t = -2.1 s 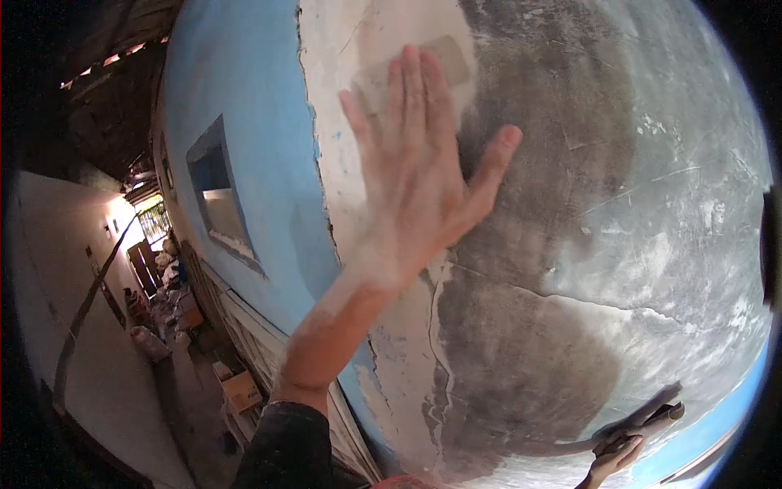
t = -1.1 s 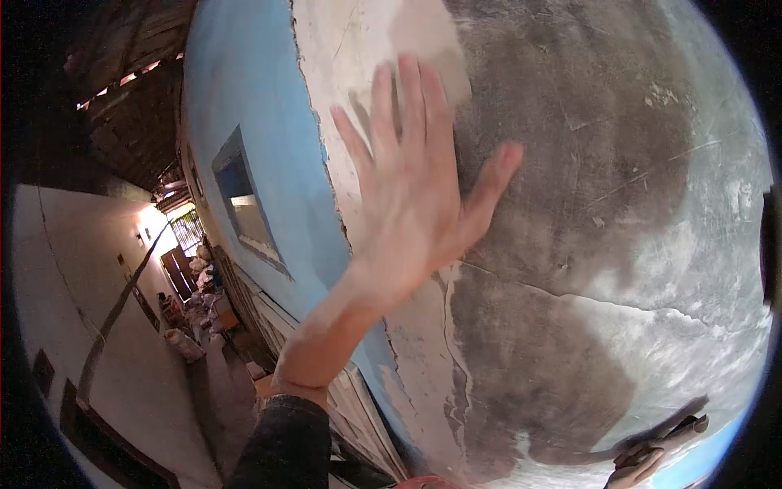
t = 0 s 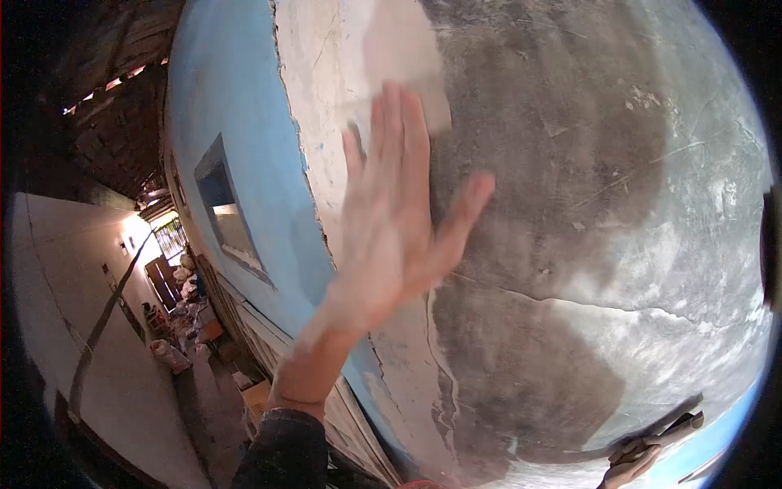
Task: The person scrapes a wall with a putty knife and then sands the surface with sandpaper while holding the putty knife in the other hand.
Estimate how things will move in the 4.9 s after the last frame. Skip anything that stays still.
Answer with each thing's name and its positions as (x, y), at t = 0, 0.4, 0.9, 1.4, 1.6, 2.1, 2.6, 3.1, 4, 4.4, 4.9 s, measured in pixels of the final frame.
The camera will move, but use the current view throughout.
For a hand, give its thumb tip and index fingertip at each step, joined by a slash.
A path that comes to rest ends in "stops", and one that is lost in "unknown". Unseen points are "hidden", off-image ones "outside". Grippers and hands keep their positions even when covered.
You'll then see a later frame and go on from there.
small folded sandpaper piece: (398, 112) (396, 96) (403, 160) (398, 123) (401, 147) (396, 134) (422, 131) (380, 132) (407, 119) (421, 101) (385, 52)
putty knife with rolled sandpaper: (670, 433) (670, 436) (672, 434) (672, 437) (673, 441) (672, 442) (670, 443) (668, 430) (647, 431) stops
left hand: (486, 187)/(408, 91) (476, 171)/(412, 88) (477, 206)/(410, 132) (473, 182)/(415, 104) (472, 192)/(412, 120) (471, 191)/(408, 116) (488, 204)/(442, 124) (420, 157)/(376, 83) (450, 167)/(425, 81) (469, 146)/(432, 52) (475, 112)/(408, 3)
right hand: (656, 451)/(644, 438) (659, 450)/(650, 438) (660, 450)/(650, 439) (657, 452)/(643, 440) (661, 449)/(647, 438) (660, 457)/(651, 444) (655, 454)/(648, 443) (648, 443)/(639, 435) (630, 443)/(617, 435) stops

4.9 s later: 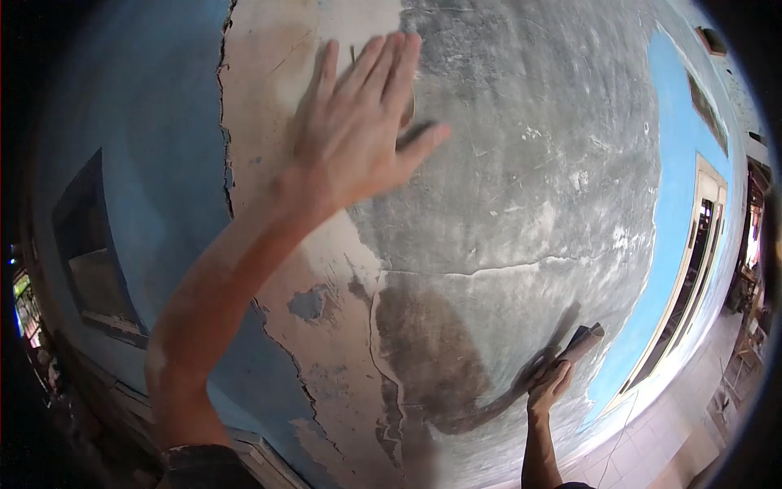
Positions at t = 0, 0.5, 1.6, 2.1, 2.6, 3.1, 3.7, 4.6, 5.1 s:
small folded sandpaper piece: (382, 79) (393, 69) hidden hidden (362, 115) (389, 100) (386, 131) (375, 139) (378, 110)
left hand: (441, 137)/(422, 51) (491, 139)/(446, 43) (439, 152)/(435, 76) (436, 166)/(431, 89) (411, 180)/(393, 94) (454, 183)/(418, 85) (459, 199)/(423, 105) (454, 212)/(407, 122) (461, 185)/(407, 98)

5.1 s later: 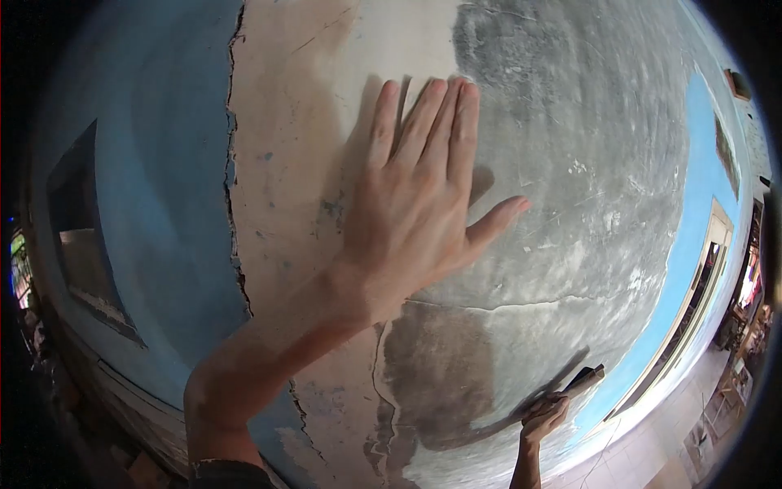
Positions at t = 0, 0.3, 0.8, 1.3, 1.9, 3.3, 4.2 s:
small folded sandpaper piece: (425, 116) (410, 164) (416, 127) (396, 172) (375, 221) (410, 193) (479, 155)
putty knife with rolled sandpaper: (579, 384) (578, 385) (578, 386) (569, 382) (570, 383) (584, 385) (584, 411)
left hand: (507, 220)/(461, 109) (491, 250)/(451, 145) (499, 220)/(453, 115) unknown

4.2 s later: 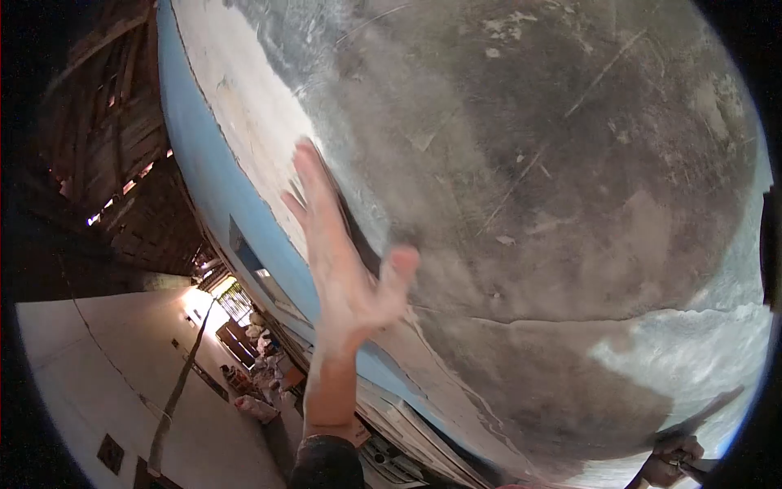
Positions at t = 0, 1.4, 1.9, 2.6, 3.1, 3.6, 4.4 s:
small folded sandpaper piece: (320, 171) (295, 152) (307, 198) (305, 188) (309, 204) (324, 215) (332, 227)
left hand: (429, 252)/(299, 153) (415, 232)/(289, 138) (427, 263)/(315, 170) (378, 245)/(319, 172) (386, 257)/(321, 183) (401, 271)/(332, 193) (421, 281)/(335, 203)
right hand: (692, 455)/(682, 441) (692, 450)/(688, 439) (701, 452)/(697, 436) (701, 456)/(693, 441) (701, 457)/(694, 442) unknown

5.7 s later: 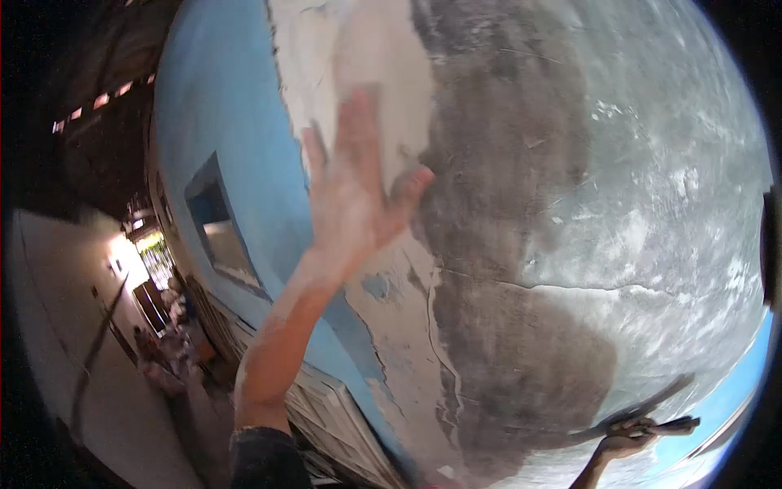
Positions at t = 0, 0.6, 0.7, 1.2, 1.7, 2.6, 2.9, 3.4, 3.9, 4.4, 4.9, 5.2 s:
small folded sandpaper piece: (360, 115) (423, 77) (434, 103) (432, 63) (424, 40) (409, 60) (405, 78) (404, 107) (435, 79) (445, 269) (450, 382) (461, 425)
putty knife with rolled sandpaper: (671, 428) (664, 438) (664, 440) (656, 444) (659, 438) (664, 434) (665, 432) (664, 432) (666, 431) (664, 430) (634, 398) (484, 392)
left hand: (442, 194)/(374, 106) (491, 174)/(428, 64) (497, 204)/(446, 94) (482, 134)/(436, 45) (483, 108)/(436, 32) (476, 111)/(415, 36) (461, 118)/(411, 51) (422, 100)/(414, 71) (494, 146)/(450, 56) (462, 291)/(460, 254) (443, 385)/(450, 371) (450, 419)/(473, 409)
right hand: (656, 435)/(642, 422) (651, 437)/(640, 424) (650, 438)/(640, 425) (646, 440)/(639, 428) (646, 440)/(638, 427) (650, 439)/(638, 425) (654, 438)/(639, 424) (650, 438)/(639, 425) (652, 438)/(639, 423) (651, 438)/(635, 425) (612, 425)/(597, 423) (490, 421)/(507, 399)

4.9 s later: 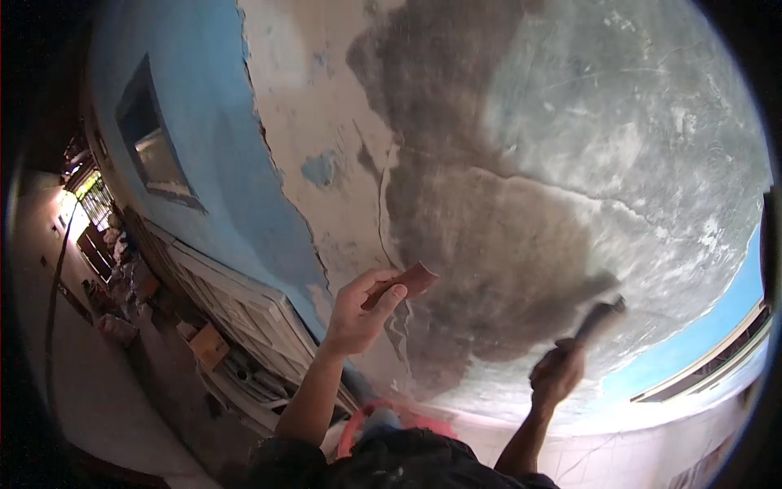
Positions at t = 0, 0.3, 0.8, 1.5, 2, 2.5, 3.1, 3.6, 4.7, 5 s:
small folded sandpaper piece: (403, 286) (417, 337) (416, 314) (526, 290) outside outside (397, 38) (417, 20) (377, 11) (366, 10)
putty knife with rolled sandpaper: (595, 325) (438, 300) (403, 275) (361, 273) (354, 258) (360, 269) (331, 275) (335, 280) (351, 274) (346, 271)
left hand: (396, 290)/(403, 274) (406, 330)/(428, 319) (406, 311)/(412, 306) (370, 307)/(367, 298) (354, 284)/(359, 273) (356, 289)/(364, 283) (333, 299)/(340, 288) (338, 301)/(347, 295) (354, 302)/(361, 295) (344, 299)/(359, 293)
right hand: (573, 349)/(557, 345) (447, 333)/(464, 309) (424, 328)/(437, 293) (511, 255)/(513, 239) outside (418, 25)/outside (381, 94)/(385, 0) (388, 96)/(415, 1) unknown

